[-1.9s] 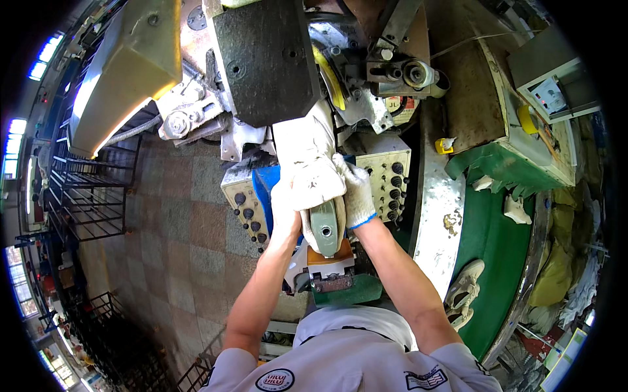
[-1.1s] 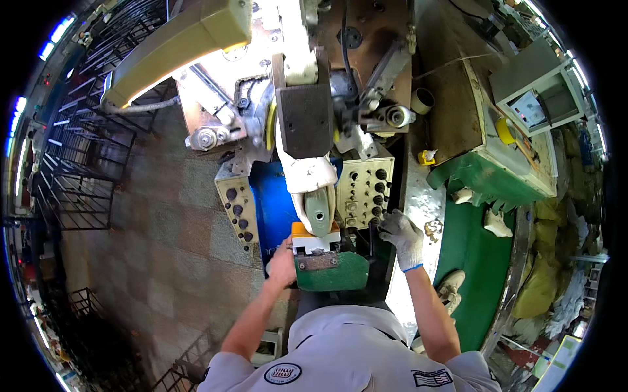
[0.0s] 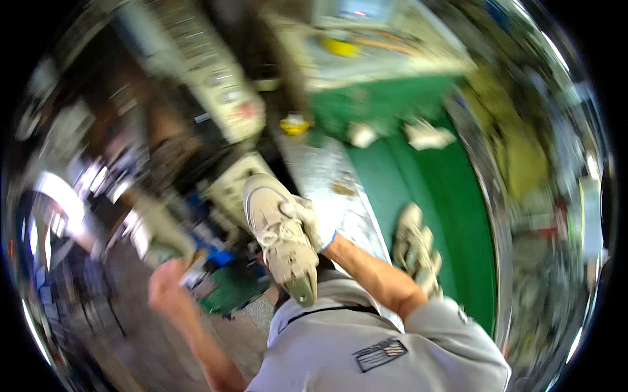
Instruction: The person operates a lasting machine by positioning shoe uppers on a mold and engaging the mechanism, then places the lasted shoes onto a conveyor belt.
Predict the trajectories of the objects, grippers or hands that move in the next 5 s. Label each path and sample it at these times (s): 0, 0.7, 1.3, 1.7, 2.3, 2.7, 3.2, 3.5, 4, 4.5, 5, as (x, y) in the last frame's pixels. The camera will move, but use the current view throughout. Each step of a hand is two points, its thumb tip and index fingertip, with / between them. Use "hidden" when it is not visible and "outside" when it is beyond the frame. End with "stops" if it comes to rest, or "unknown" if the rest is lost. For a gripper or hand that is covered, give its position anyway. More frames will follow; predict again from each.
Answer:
beige sneaker on a last: (282, 238) (410, 240) (410, 240) (410, 240) (410, 240) (410, 240) (410, 240) (410, 240) (410, 240) (410, 240) hidden
beige sneaker on a last: (157, 230) (163, 248) (167, 259) (188, 286) (188, 286) (188, 286) (188, 286) (208, 277) (179, 319) (299, 241) (392, 239)
beige sneaker on a last: (428, 135) (424, 139) (381, 167) (197, 232) (145, 229) (145, 230) (156, 223) (155, 227) (155, 227) (155, 227) (160, 229)
beige sneaker on a last: (362, 134) (362, 134) (362, 134) (362, 134) (362, 134) (362, 134) (362, 134) (362, 134) (362, 134) (362, 134) (380, 152)
left hand: (169, 266)/(173, 261) (144, 253)/(136, 251) (167, 290)/(170, 290) (176, 215)/(182, 210) (137, 224)/(134, 217) (160, 230)/(167, 220) (161, 232)/(178, 222) (228, 258)/(219, 250) (172, 314)/(170, 300) (205, 239)/(196, 227) (156, 238)/(142, 236)
right hand: (285, 204)/(270, 203) (421, 146)/(425, 158) (392, 179)/(373, 174) (226, 213)/(219, 204) (165, 206)/(163, 199) (167, 204)/(168, 205) (199, 194)/(195, 193) (262, 214)/(263, 210) (234, 239)/(245, 220) (297, 203)/(285, 205) (380, 148)/(388, 154)

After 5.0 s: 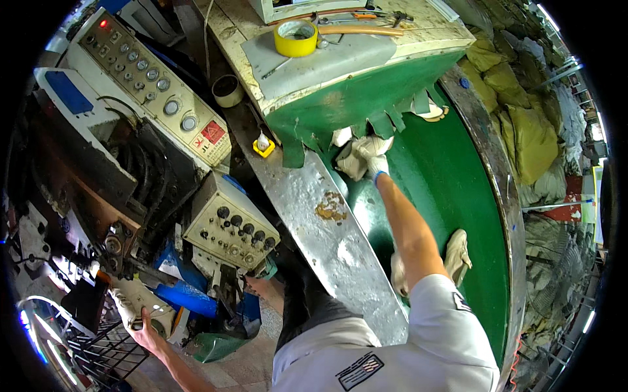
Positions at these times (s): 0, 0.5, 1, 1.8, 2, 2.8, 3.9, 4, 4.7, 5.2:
beige sneaker on a last: (140, 306) (139, 307) (160, 332) hidden hidden (208, 297) (390, 244) (409, 243) stops
beige sneaker on a last: (359, 157) (298, 243) (187, 305) (135, 306) (140, 303) (140, 306) (140, 306) (142, 309) (143, 311) (149, 304)
beige sneaker on a last: (341, 136) (341, 136) (341, 136) (341, 136) (341, 136) (341, 136) (341, 136) (341, 136) (340, 174) (183, 327)
left hand: (142, 310)/(130, 308) (154, 315)/(144, 309) (148, 337)/(136, 316) (128, 301)/(135, 292) (143, 300)/(151, 288) (207, 308)/(196, 307) (134, 334)/(126, 328) (142, 319)/(131, 314) (147, 316)/(135, 311) (161, 339)/(145, 325)
right hand: (360, 149)/(371, 152) (331, 235)/(301, 234) (208, 296)/(203, 289) (141, 282)/(142, 273) (146, 279)/(145, 276) (226, 272)/(229, 258) (375, 228)/(381, 230) (397, 222)/(409, 223) (345, 179)/(336, 173) (202, 306)/(195, 297)

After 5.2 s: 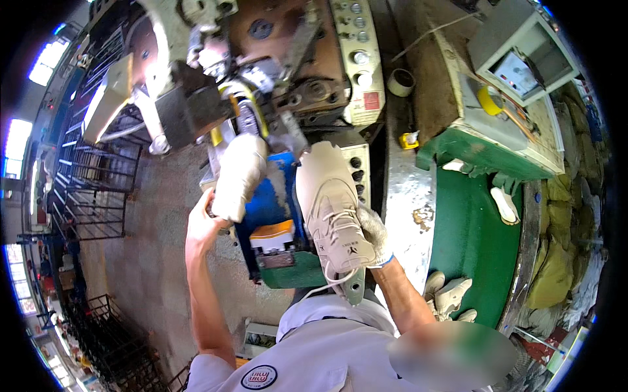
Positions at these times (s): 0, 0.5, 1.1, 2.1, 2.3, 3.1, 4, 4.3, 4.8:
beige sneaker on a last: (238, 176) (256, 265) (256, 265) (275, 270) (273, 277) (281, 216) (463, 274) stops
beige sneaker on a last: (334, 216) (257, 173) (243, 158) (240, 171) (240, 171) (240, 171) (212, 185) (207, 166) (275, 225)
beige sneaker on a last: (454, 166) (454, 166) (454, 166) (454, 166) (454, 166) (454, 166) (452, 179) (453, 206) (334, 216)
left hand: (228, 215)/(217, 190) (242, 158)/(237, 149) (241, 160)/(256, 160) (289, 252)/(292, 246) (286, 257)/(291, 253) (287, 293)/(247, 255) (223, 187)/(212, 174) (230, 201)/(222, 187) (283, 186)/(286, 178)
right hand: (362, 210)/(339, 201) (283, 157)/(278, 148) (274, 140)/(267, 142) (366, 205)/(359, 203) (355, 205)/(350, 199) (290, 260)/(309, 196) (455, 169)/(460, 187) (452, 216)/(440, 204) (358, 203)/(345, 194)

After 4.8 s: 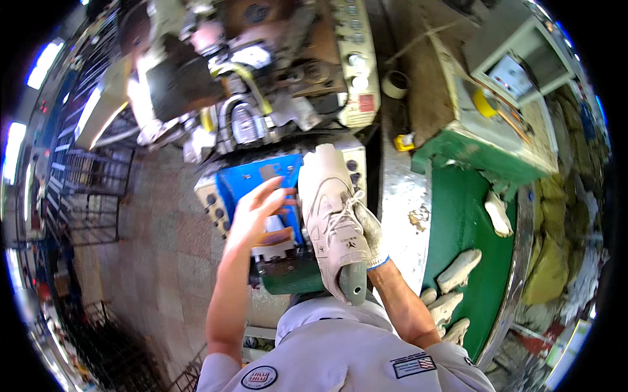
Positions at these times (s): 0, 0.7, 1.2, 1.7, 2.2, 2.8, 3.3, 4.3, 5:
beige sneaker on a last: (276, 230) (276, 230) (271, 229) (266, 227) (261, 226) (353, 244) (467, 298) (462, 302) (462, 302)
beige sneaker on a last: (334, 220) (242, 165) (244, 164) (246, 168) (246, 168) (246, 168) (215, 182) hidden (256, 227)
beige sneaker on a last: (498, 214) (498, 214) (498, 214) (498, 214) (498, 214) (498, 214) (498, 214) (483, 217) (274, 193)
left hand: (280, 192)/(282, 183) (224, 156)/(219, 148) (240, 170)/(254, 165) (231, 185)/(242, 180) (267, 237)/(256, 229) (323, 226)/(317, 222) (217, 173)/(207, 165) (263, 209)/(257, 194) (243, 180)/(239, 168)
right hand: (356, 206)/(342, 198) (271, 147)/(267, 141) (273, 152)/(268, 153) (304, 161)/(298, 161) (370, 209)/(362, 206) (379, 215)/(351, 209) (482, 276)/(476, 284) (472, 233)/(464, 215) (299, 180)/(288, 169)

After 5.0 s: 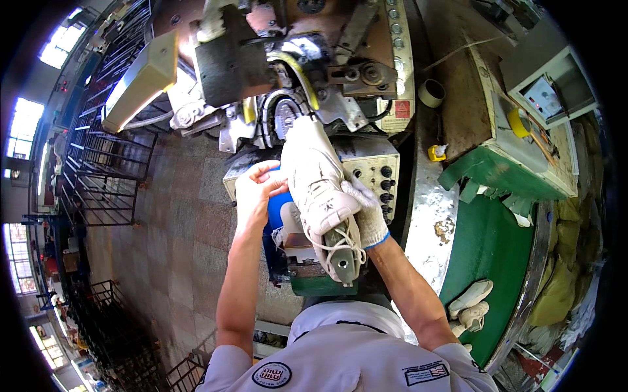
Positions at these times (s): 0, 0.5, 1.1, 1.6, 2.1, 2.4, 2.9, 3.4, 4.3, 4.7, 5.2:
beige sneaker on a last: (291, 225) hidden hidden (300, 220) (266, 255) (318, 255) (459, 290) (460, 296) stops
beige sneaker on a last: (322, 196) (292, 162) (290, 166) (286, 167) (286, 167) (286, 167) (273, 176) (271, 186) (273, 234) stops
beige sneaker on a last: (480, 192) (480, 192) (480, 192) (480, 192) (480, 192) (480, 192) (480, 192) (470, 202) (337, 218) (302, 175) (300, 168)
left hand: (283, 176)/(278, 163) (272, 160)/(275, 154) (277, 161)/(301, 160) (304, 228)/(290, 216) (256, 252)/(246, 232) (302, 240)/(302, 214) (270, 192)/(250, 175) (266, 192)/(250, 181) (291, 188)/(293, 166) (265, 149)/(265, 143) (275, 159)/(292, 156)
right hand: (344, 183)/(331, 171) (315, 144)/(309, 138) (319, 149)/(310, 154) (392, 206)/(384, 200) (375, 238)/(376, 218) (360, 235)/(334, 213) (478, 267)/(481, 273) (473, 194)/(472, 195) (359, 207)/(343, 201) (320, 162)/(314, 152) (314, 148)/(310, 147)

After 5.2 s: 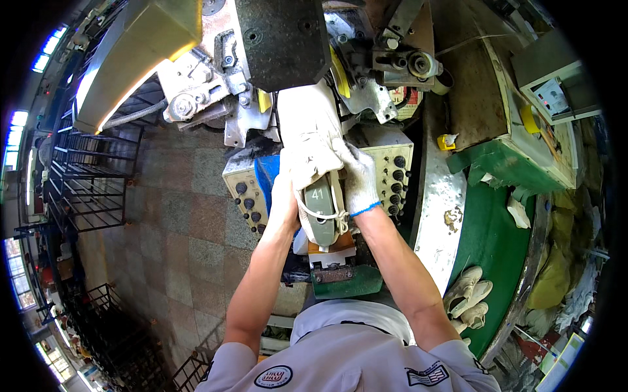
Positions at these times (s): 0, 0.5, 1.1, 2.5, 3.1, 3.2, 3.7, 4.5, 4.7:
beige sneaker on a last: (307, 251) (307, 251) (307, 225) (467, 296) stops
beige sneaker on a last: (314, 162) (316, 157) (327, 153) hidden hidden (251, 179) (299, 235) (299, 235) hidden
beige sneaker on a last: (518, 213) (518, 213) (518, 213) (518, 213) (511, 222) (509, 229) (464, 226) (318, 164) (312, 160)
left hand: (290, 155)/(306, 150) (295, 162)/(311, 153) (323, 229)/(311, 212) (262, 153)/(241, 137) (262, 157)/(244, 139) (254, 162)/(238, 143) (343, 183)/(335, 167) (275, 140)/(267, 127) (282, 148)/(286, 144)
right hand: (337, 142)/(328, 140) (335, 142)/(325, 142) (425, 224)/(419, 214) (481, 275)/(481, 282) (511, 222)/(508, 220) (504, 235)/(502, 227) (462, 228)/(447, 212) (342, 146)/(334, 132) (337, 145)/(329, 135)

